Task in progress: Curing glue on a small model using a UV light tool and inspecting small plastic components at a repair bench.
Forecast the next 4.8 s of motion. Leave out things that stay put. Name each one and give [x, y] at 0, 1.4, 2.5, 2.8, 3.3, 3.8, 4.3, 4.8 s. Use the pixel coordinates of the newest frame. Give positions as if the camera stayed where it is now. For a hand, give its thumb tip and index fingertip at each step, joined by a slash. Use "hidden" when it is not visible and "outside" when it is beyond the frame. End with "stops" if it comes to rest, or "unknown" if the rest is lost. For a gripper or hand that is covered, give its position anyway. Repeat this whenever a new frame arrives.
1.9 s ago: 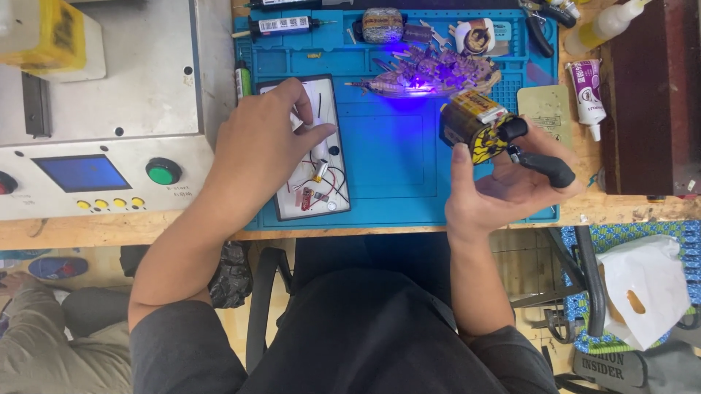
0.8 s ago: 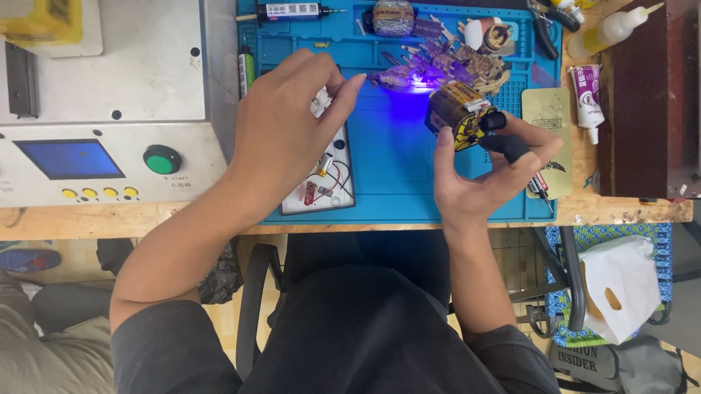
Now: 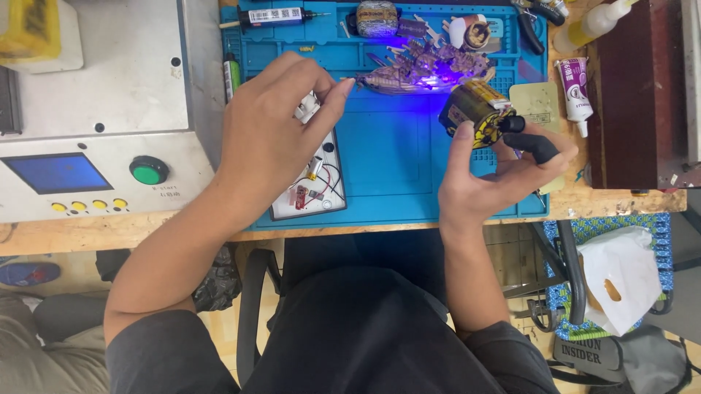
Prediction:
left hand: [347, 84]/[328, 104] [353, 92]/[334, 107] [340, 75]/[333, 61] [343, 78]/[341, 73] [344, 77]/[337, 78] [347, 77]/[333, 99] [344, 75]/[337, 81] [348, 95]/[327, 82]
right hand: [472, 123]/[571, 142] [470, 127]/[546, 136] [459, 135]/[532, 139] [452, 137]/[532, 136] [458, 137]/[530, 139] [456, 138]/[531, 137] [454, 140]/[530, 136] [475, 128]/[537, 131]

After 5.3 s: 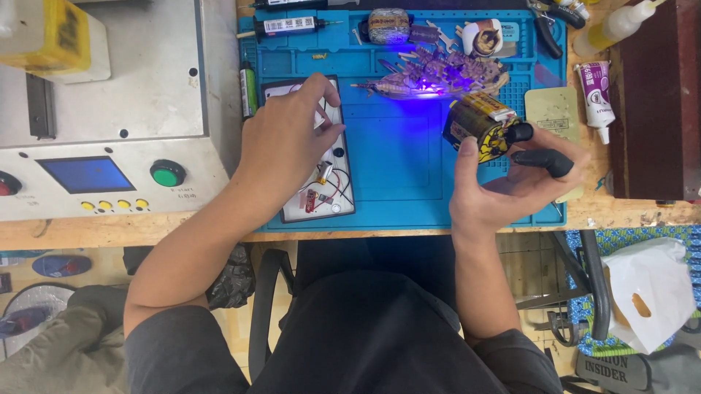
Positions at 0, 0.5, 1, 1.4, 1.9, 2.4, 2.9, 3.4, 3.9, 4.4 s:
yellow and black UV lamp: [482, 126] [498, 124] [500, 124] [478, 125] [487, 123] [490, 122] [480, 123] [486, 123] [487, 125] [511, 139]
left hand: [340, 126]/[334, 107] [321, 115]/[324, 98] [336, 117]/[329, 116] [340, 111]/[329, 122] [338, 106]/[324, 116] [337, 102]/[326, 114] [332, 88]/[315, 110] [350, 102]/[334, 99] [333, 106]/[347, 82] [348, 121]/[343, 75]
right hand: [475, 136]/[540, 137] [494, 131]/[554, 142] [490, 131]/[553, 139] [470, 135]/[533, 132] [479, 134]/[548, 137] [480, 131]/[546, 134] [472, 136]/[538, 134] [479, 133]/[543, 132] [481, 133]/[542, 136] [492, 145]/[558, 142]

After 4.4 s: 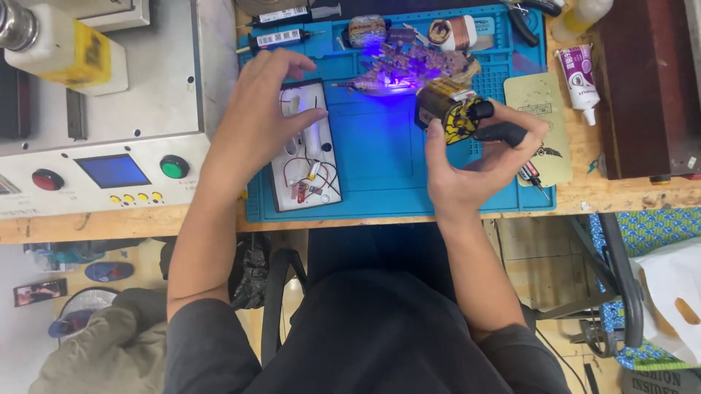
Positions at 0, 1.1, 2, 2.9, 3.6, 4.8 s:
yellow and black UV lamp: [448, 109] [465, 113] [485, 170] [459, 176] [459, 176] [463, 160]
wooden model ship: [416, 69] [406, 66] [402, 56] [338, 298] [351, 278] [374, 124]
left hand: [323, 113]/[312, 72] [380, 100]/[364, 65] [370, 74]/[340, 63] [303, 240]/[339, 222] [315, 241]/[357, 228] [359, 180]/[279, 113]
right hand: [441, 119]/[496, 110] [455, 114]/[519, 110] [462, 171]/[526, 150] [455, 215]/[408, 145] [382, 275]/[390, 156] [449, 175]/[561, 165]

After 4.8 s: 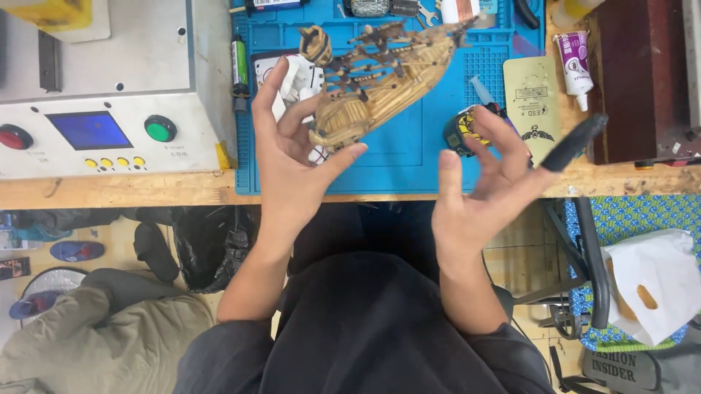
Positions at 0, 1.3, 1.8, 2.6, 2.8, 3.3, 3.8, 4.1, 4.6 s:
yellow and black UV lamp: [469, 131] [467, 71] [447, 76] [452, 78] [453, 78] [463, 76] [463, 80] stops
wooden model ship: [383, 85] [383, 71] [377, 70] [383, 64] [381, 64] [384, 53] [389, 61] [386, 61] [383, 56]
left hand: [363, 145]/[283, 65] [381, 115]/[341, 35] [379, 114]/[340, 31] [376, 109]/[339, 28] [378, 109]/[339, 29] [370, 97]/[330, 24] [369, 105]/[349, 29] [365, 99]/[350, 26] [361, 92]/[335, 17]
right hand: [454, 146]/[569, 137] [454, 77]/[548, 68] [435, 88]/[541, 85] [439, 87]/[532, 83] [442, 88]/[531, 84] [452, 85]/[552, 85] [451, 92]/[550, 95] [451, 90]/[546, 94] [446, 91]/[539, 90]

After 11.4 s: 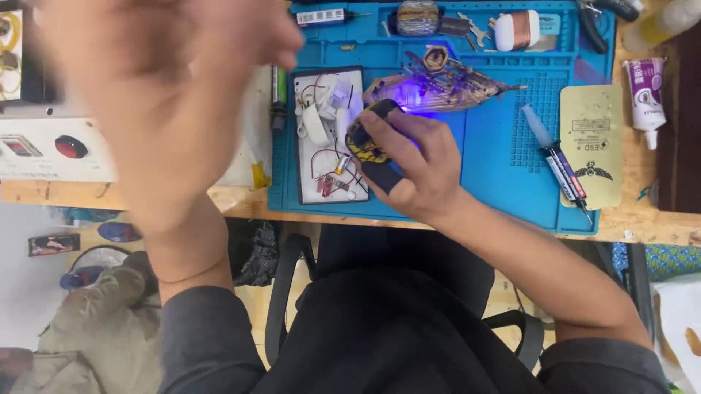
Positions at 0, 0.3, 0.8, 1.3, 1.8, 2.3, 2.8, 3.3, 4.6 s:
yellow and black UV lamp: [375, 134] [381, 138] [386, 127] [389, 130] [394, 130] [399, 127] [410, 120] [435, 123] [391, 130]
white plastic earbud case insert: [330, 102] [330, 102] [330, 102] [330, 102] [330, 97] [331, 93] [324, 54] [320, 54] [342, 61]
left hand: outside [318, 118]/[314, 96] [327, 134]/[343, 109] [275, 126]/[319, 99] [331, 111]/[330, 67] [331, 101]/[332, 81] [322, 64]/[316, 41] [334, 59]/[328, 24] [351, 77]/[346, 43]
right hand: [364, 161]/[384, 161] [358, 145]/[394, 126] [366, 138]/[418, 126] [368, 137]/[423, 126] [368, 139]/[411, 112] [373, 137]/[420, 105] [383, 127]/[444, 99] [421, 131]/[513, 143] [369, 145]/[398, 118]

